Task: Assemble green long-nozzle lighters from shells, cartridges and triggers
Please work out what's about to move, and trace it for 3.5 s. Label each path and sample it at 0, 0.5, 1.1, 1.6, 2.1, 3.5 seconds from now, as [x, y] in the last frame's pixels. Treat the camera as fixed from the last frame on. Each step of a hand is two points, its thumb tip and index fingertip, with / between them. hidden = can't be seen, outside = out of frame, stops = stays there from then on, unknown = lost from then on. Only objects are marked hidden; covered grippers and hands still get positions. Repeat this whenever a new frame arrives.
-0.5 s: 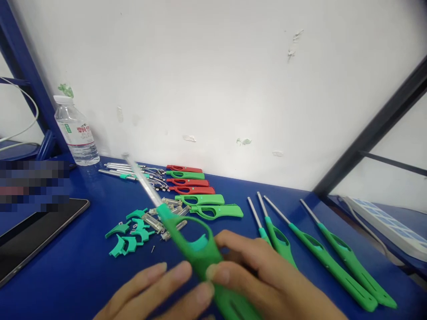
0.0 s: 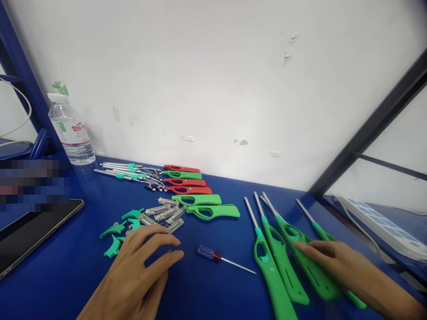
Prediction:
assembled green long-nozzle lighter: [302, 249] [286, 251] stops
green lighter shell cover half: [217, 210] [217, 210] [216, 216] [216, 216] [218, 214] [231, 201]
metal nozzle tube with teal collar and wires: hidden hidden [125, 177] [124, 178] [122, 183] [67, 206]
left hand: [159, 257]/[184, 256] [145, 246]/[172, 245] [136, 188]/[139, 177] [134, 189]/[138, 179] [131, 190]/[135, 180] [68, 166]/[74, 170]
right hand: [291, 239]/[301, 261] [271, 223]/[270, 217] [222, 221]/[223, 217] [222, 222]/[221, 219] [223, 218]/[221, 213] [222, 221]/[226, 221]

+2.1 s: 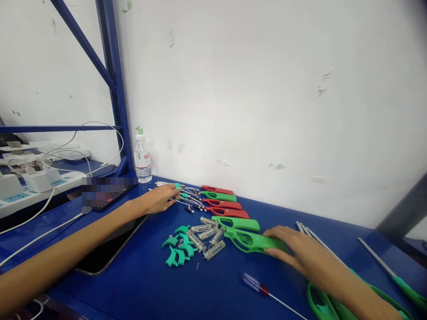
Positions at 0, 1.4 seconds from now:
green lighter shell cover half: [260, 239] [274, 227]
metal nozzle tube with teal collar and wires: [172, 198] [155, 215]
left hand: [178, 205]/[181, 196] [160, 187]/[158, 189]
right hand: [266, 245]/[263, 239] [265, 248]/[269, 249]

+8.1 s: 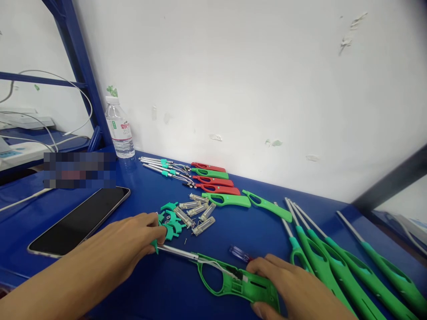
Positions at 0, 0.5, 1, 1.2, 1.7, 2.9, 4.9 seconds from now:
small purple-handled screwdriver: [248, 259] [248, 259] [248, 249] [248, 243] stops
metal nozzle tube with teal collar and wires: hidden [179, 253] [168, 248] [168, 249] [168, 249] [169, 249] [171, 254]

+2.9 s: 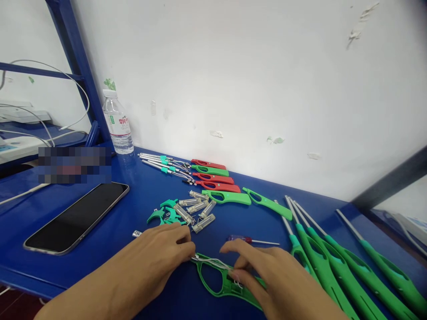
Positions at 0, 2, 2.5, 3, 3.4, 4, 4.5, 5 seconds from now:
metal nozzle tube with teal collar and wires: [168, 246] [171, 251] [169, 251] [169, 251] [168, 252] [163, 249] [158, 247] [156, 246]
teal plastic trigger: hidden hidden hidden [170, 218] [171, 220] [201, 264] [217, 274] [221, 274]
left hand: [168, 252]/[187, 268] [159, 245]/[173, 251] unknown
right hand: [240, 270]/[218, 257] [242, 289]/[221, 271] [244, 291]/[222, 271] [242, 287]/[221, 270] [244, 288]/[221, 272] [243, 287]/[219, 260] [242, 287]/[217, 257] [244, 286]/[219, 260]

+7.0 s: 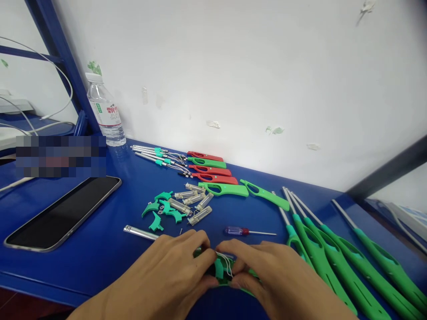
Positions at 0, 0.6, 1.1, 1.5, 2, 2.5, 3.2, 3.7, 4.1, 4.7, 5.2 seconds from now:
left hand: [206, 275]/[210, 273] [205, 273]/[213, 268] [206, 269]/[213, 266] [208, 269]/[211, 270] [220, 281]/[221, 266] [203, 269]/[209, 274] [203, 270]/[209, 271] [202, 269]/[208, 272] [201, 269]/[210, 271] [201, 275]/[208, 276] [203, 270]/[211, 273]
right hand: [236, 272]/[217, 266] [241, 273]/[225, 269] [239, 273]/[213, 255] [240, 275]/[207, 241] [236, 275]/[211, 233] [240, 283]/[208, 244] [234, 272]/[208, 259] [230, 281]/[213, 264] [235, 270]/[216, 266] [233, 267]/[217, 270] [238, 274]/[218, 269]

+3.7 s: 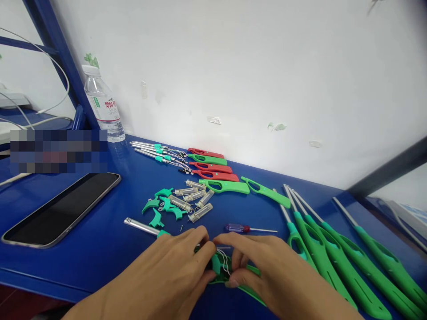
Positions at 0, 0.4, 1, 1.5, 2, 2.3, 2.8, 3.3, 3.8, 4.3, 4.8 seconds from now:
right hand: [230, 277]/[213, 261] [235, 267]/[216, 263] [234, 263]/[218, 267] [239, 271]/[219, 266] [240, 272]/[218, 265] [239, 273]/[220, 266] [233, 279]/[217, 262] [233, 280]/[228, 267] [229, 279]/[233, 273] [234, 272]/[233, 266] [228, 270]/[235, 276]

